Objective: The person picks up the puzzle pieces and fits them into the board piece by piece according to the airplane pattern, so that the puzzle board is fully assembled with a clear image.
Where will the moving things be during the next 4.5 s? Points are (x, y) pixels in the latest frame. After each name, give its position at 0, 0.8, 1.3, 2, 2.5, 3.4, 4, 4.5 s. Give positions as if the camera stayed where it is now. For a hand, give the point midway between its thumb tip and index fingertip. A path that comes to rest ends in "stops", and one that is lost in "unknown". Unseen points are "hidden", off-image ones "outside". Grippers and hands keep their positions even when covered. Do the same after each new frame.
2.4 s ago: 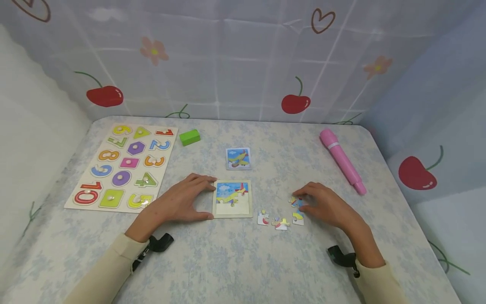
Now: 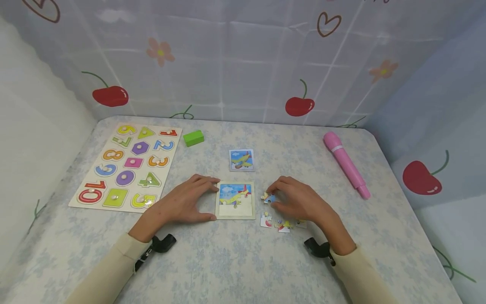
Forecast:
blue sky puzzle piece: (269, 198) (256, 194) (249, 198) stops
right hand: (273, 200) (260, 197) (254, 202) (249, 203) (249, 203) (261, 198) (268, 214) (267, 222)

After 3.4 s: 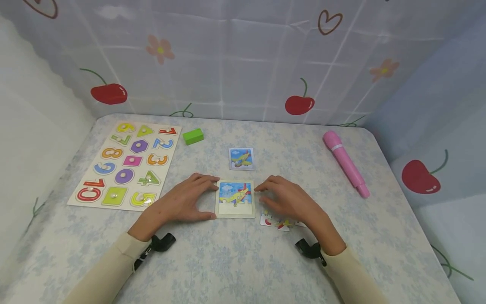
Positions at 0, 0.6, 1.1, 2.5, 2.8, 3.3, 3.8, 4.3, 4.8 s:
white corner puzzle piece with red patch: (266, 220) (266, 220) (266, 219) (261, 211) (253, 208) (242, 205) (234, 206) (227, 209) (224, 209)
right hand: (261, 197) (267, 213) (267, 221) (263, 212) (255, 210) (244, 206) (235, 207) (229, 213) (227, 211)

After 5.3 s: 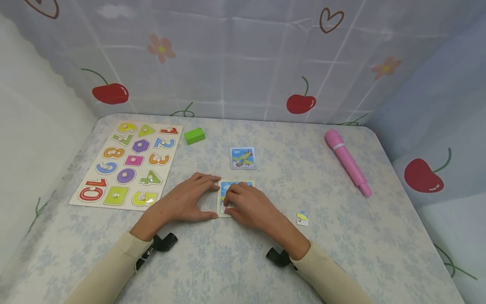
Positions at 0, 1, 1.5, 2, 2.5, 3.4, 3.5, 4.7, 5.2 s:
red, yellow and white puzzle piece: (284, 228) (284, 228) (284, 228) (284, 228) (286, 225) (283, 212) (283, 208) (242, 206) (238, 207)
right hand: (227, 210) (249, 205) (270, 207) (282, 218) (289, 223) (291, 214) (290, 211) (249, 208) (244, 211)

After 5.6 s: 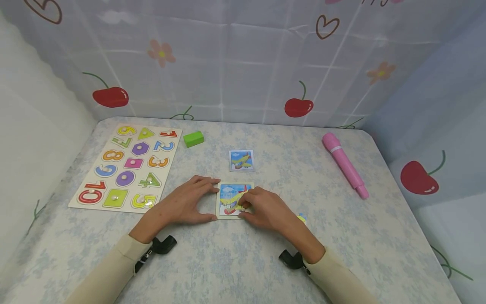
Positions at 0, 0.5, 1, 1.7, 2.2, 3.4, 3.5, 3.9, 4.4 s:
corner puzzle piece with yellow wingtip: (302, 219) (302, 219) (302, 219) hidden hidden (301, 220) (301, 220) (292, 216) (281, 212)
right hand: (242, 213) (242, 215) (245, 215) (267, 208) (289, 211) (304, 221) (304, 221) (295, 217) (285, 212)

